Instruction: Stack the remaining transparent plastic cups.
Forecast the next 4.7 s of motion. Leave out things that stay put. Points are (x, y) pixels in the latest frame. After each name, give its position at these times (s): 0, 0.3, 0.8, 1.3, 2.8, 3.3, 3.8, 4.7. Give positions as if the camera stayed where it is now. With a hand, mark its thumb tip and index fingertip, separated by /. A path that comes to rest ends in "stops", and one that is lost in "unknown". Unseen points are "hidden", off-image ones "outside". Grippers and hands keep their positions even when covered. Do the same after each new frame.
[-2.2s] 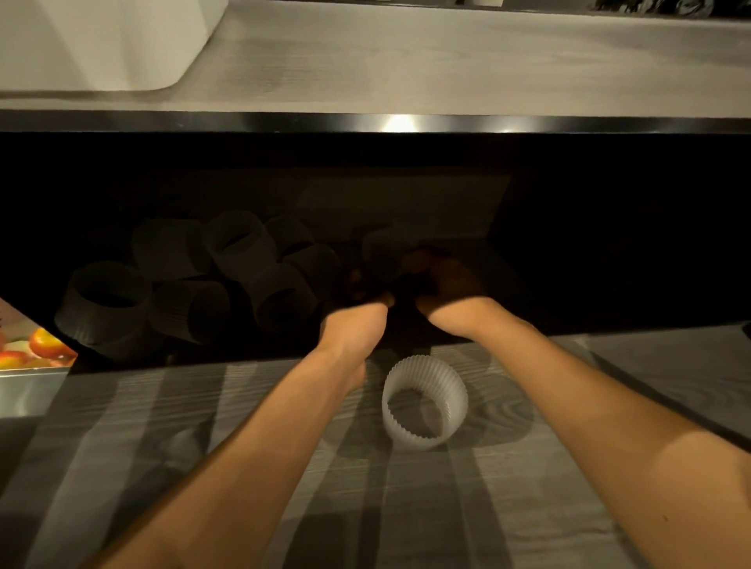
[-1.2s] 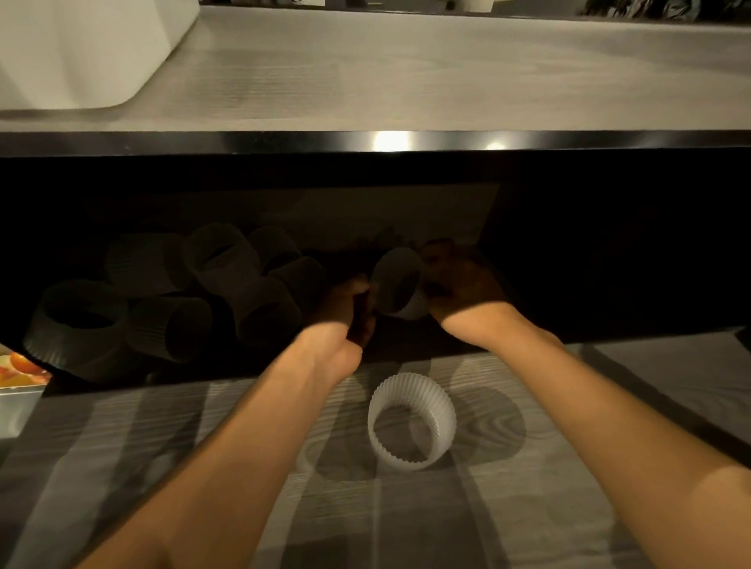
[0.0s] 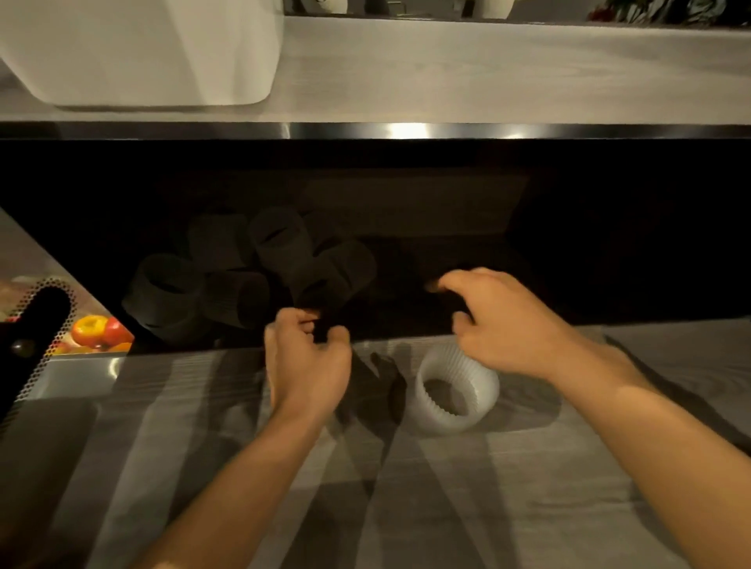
ribbed transparent plastic cup: (319, 284) (319, 284) (345, 289) (397, 289) (428, 282) (471, 344) (468, 369) hidden
ribbed transparent plastic cup: (280, 238) (280, 238) (280, 238) (280, 238) (280, 238) (280, 238) (280, 238) (320, 276)
left hand: (338, 322)/(318, 312) (317, 301)/(292, 316) (339, 283)/(312, 285) (393, 280)/(375, 283) (388, 268)/(393, 292) (443, 326)/(445, 312) (442, 349)/(440, 332) (319, 298)/(311, 303)
right hand: (460, 320)/(428, 292) (351, 295)/(333, 235) (377, 301)/(361, 247) (426, 309)/(437, 321) (445, 304)/(448, 295) (480, 395)/(452, 312) (478, 421)/(445, 329) (347, 290)/(357, 309)

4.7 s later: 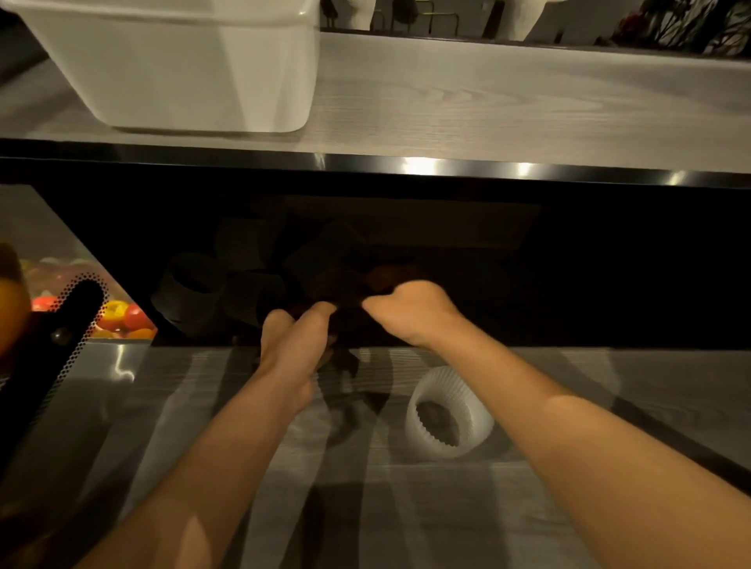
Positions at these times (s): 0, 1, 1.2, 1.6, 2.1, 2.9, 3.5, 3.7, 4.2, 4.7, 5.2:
ribbed transparent plastic cup: (338, 287) (458, 409) (442, 413) hidden hidden hidden hidden hidden hidden hidden hidden
ribbed transparent plastic cup: (326, 281) (326, 281) (326, 281) (326, 281) (349, 289) (371, 421) hidden hidden hidden hidden hidden
ribbed transparent plastic cup: (340, 243) (340, 243) (340, 243) (340, 243) (340, 243) (340, 243) (333, 243) (334, 246) (358, 288) (391, 386) hidden
left hand: (334, 305)/(326, 309) (441, 451)/(431, 354) (430, 459)/(419, 351) (346, 341)/(337, 314) (336, 279)/(339, 294) (350, 372)/(356, 383) (320, 255)/(325, 261) (315, 250)/(320, 257) (346, 315)/(335, 287) (363, 433)/(356, 359) (262, 350)/(253, 333)
right hand: (361, 300)/(370, 319) (481, 425)/(480, 382) (483, 430)/(443, 373) (410, 343)/(399, 332) (390, 291)/(392, 289) (404, 416)/(413, 390) (340, 258)/(341, 234) (332, 245)/(338, 231) (371, 308)/(377, 278) (409, 439)/(412, 368) (369, 319)/(356, 315)

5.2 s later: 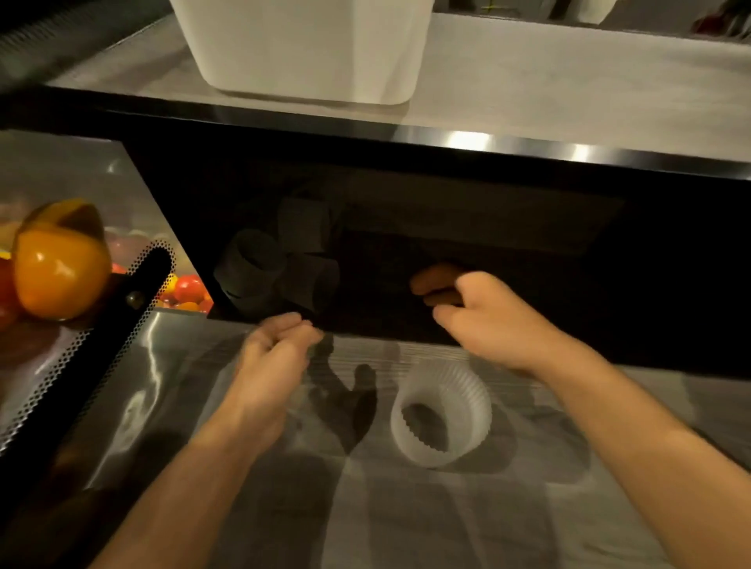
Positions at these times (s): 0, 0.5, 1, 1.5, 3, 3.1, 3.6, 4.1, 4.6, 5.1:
ribbed transparent plastic cup: (310, 282) (316, 290) (425, 301) (465, 405) hidden hidden hidden hidden hidden hidden
ribbed transparent plastic cup: (250, 263) (250, 263) (250, 263) (250, 263) (295, 313) (302, 318) (300, 293) (292, 315) (279, 328) (279, 328)
ribbed transparent plastic cup: (304, 224) (304, 224) (304, 224) (304, 224) (304, 224) (304, 224) (304, 224) (304, 224) (302, 223) (301, 250)
left hand: (319, 334)/(309, 316) (307, 312)/(312, 300) (396, 315)/(388, 294) (419, 397)/(420, 373) (291, 332)/(281, 313) (299, 341)/(296, 321) (255, 278)/(264, 266) (268, 325)/(278, 297) (280, 274)/(276, 267) (256, 256)/(258, 243)
right hand: (433, 313)/(419, 308) (334, 293)/(337, 269) (453, 285)/(443, 289) (497, 415)/(490, 384) (318, 302)/(326, 335) (323, 305)/(342, 335) (331, 260)/(333, 278) (333, 337)/(337, 321) (307, 269)/(302, 191) (285, 280)/(304, 225)

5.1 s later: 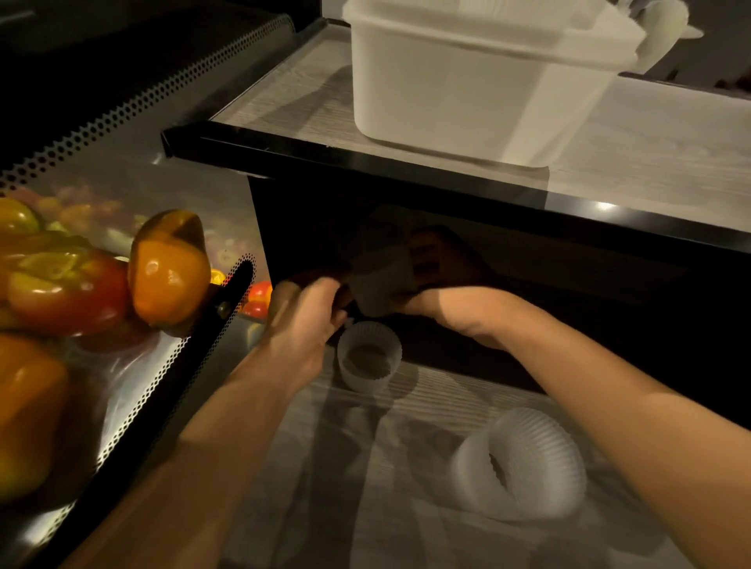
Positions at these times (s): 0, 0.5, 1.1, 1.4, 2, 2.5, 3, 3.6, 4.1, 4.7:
ribbed transparent plastic cup: (368, 355) (368, 355) (368, 355) (368, 355) (368, 355) (368, 355) (379, 380) (379, 362) stops
ribbed transparent plastic cup: (383, 279) (370, 341) hidden hidden hidden hidden hidden hidden hidden hidden
ribbed transparent plastic cup: hidden hidden (338, 263) (335, 258) (366, 245) (371, 305) (383, 343) hidden hidden hidden
left hand: (339, 280)/(342, 267) (339, 329)/(342, 317) (352, 291)/(336, 285) (350, 274)/(347, 285) (354, 295)/(332, 266) (387, 328)/(359, 289) (381, 374)/(358, 325) (362, 273)/(351, 265) (361, 262)/(362, 249) (368, 255)/(364, 243)
right hand: (374, 311)/(388, 255) (389, 368)/(394, 342) (358, 279)/(345, 217) (336, 264)/(336, 238) (371, 270)/(370, 212) (379, 332)/(351, 285) (431, 271)/(430, 247) (411, 256)/(412, 239) (395, 266)/(394, 257) (409, 255)/(406, 260)

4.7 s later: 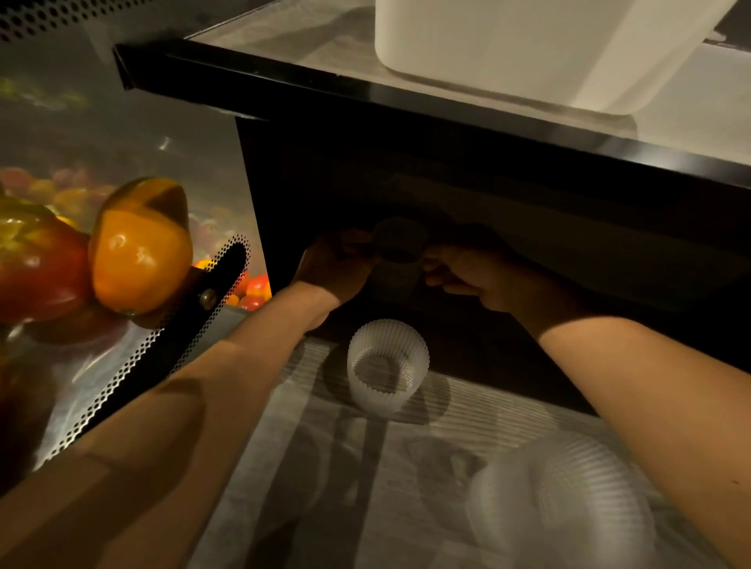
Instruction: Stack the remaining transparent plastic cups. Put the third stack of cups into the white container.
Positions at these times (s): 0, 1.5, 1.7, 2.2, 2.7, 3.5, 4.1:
stack of ribbed transparent cups: (560, 504) (560, 504) (560, 504) (560, 504) (568, 507) hidden outside
ribbed transparent plastic cup: (387, 365) (392, 350) (431, 345) (610, 445) hidden hidden hidden
left hand: (378, 243)/(374, 230) (400, 388)/(396, 311) (473, 399)/(434, 272) (745, 517)/(642, 354) outside/(571, 463) unknown
right hand: (425, 246)/(420, 251) (457, 345)/(429, 309) (523, 386)/(481, 315) outside outside/(612, 482) unknown

